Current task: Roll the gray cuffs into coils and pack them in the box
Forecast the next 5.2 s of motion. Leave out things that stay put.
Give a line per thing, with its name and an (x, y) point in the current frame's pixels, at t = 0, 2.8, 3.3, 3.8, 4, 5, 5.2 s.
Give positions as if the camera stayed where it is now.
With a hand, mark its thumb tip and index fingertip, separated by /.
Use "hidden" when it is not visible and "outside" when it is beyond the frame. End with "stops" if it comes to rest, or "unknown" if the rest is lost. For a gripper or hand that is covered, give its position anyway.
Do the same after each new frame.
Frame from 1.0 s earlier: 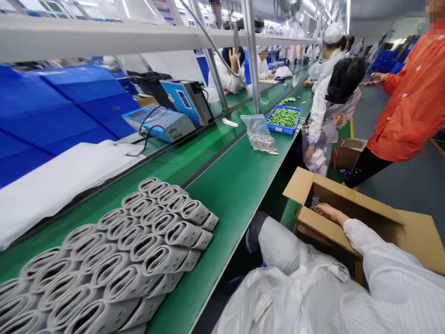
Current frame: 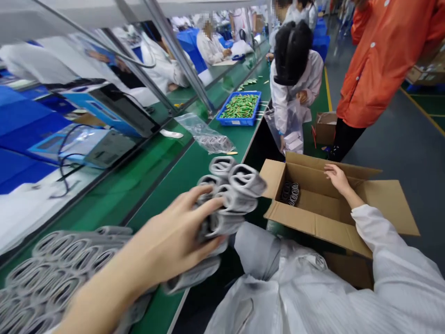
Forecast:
left hand: (227, 226)/(231, 197) (279, 200)/(275, 185) unknown

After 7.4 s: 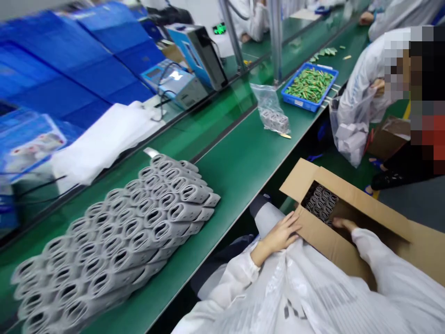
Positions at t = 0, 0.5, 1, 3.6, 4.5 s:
clear plastic bag: (270, 109) (270, 109) (270, 109) (299, 199) (275, 187)
three rolled gray cuffs with red stickers: (274, 121) (274, 121) (274, 121) (290, 208) (282, 184)
left hand: (298, 239)/(302, 227) (259, 234)/(265, 225) (243, 244)/(249, 236) (276, 201)/(271, 192) (243, 182)/(254, 181)

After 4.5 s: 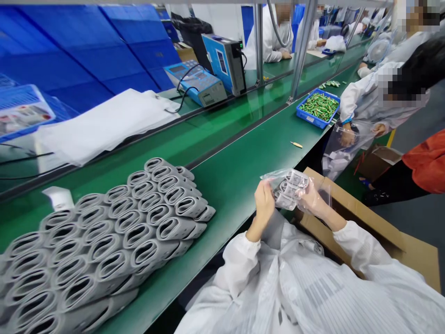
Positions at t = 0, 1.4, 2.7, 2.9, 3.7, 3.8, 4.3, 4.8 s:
clear plastic bag: (293, 188) (240, 175) stops
three rolled gray cuffs with red stickers: (291, 189) (274, 184) (278, 195) (278, 196) (277, 196) (277, 196) (277, 196) (281, 192)
left hand: (266, 180)/(273, 181) (258, 192)/(241, 173) (271, 216)/(238, 185) (270, 217)/(237, 185) (261, 217)/(235, 186) (261, 217)/(234, 186) (271, 216)/(237, 187) (273, 213)/(246, 187)
right hand: (296, 190)/(297, 177) (298, 175)/(286, 165) (305, 205)/(297, 184) (304, 205)/(297, 184) (305, 207)/(295, 185) (304, 207)/(295, 185) (300, 207)/(293, 184) (299, 214)/(303, 187)

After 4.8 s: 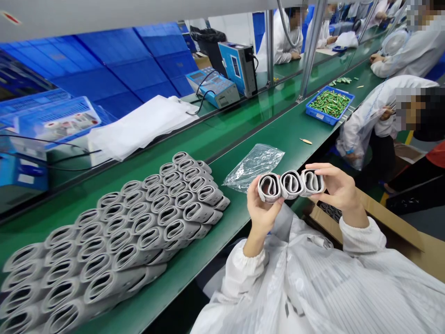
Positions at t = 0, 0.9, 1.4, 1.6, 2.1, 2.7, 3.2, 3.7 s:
three rolled gray cuffs with red stickers: (291, 184) (287, 183) (289, 181) (291, 181) (366, 150) outside outside (366, 195)
left hand: (284, 198)/(260, 175) (289, 193)/(264, 179) (285, 190)/(269, 177) (283, 192)/(268, 176) (272, 185)/(261, 170) (274, 190)/(268, 177) (294, 196)/(292, 184) (355, 197)/(347, 182)
right hand: (309, 200)/(313, 174) (302, 201)/(304, 161) (291, 201)/(305, 163) (293, 199)/(307, 163) (365, 158)/(387, 149) outside (437, 184)/outside (387, 204)/(389, 201)

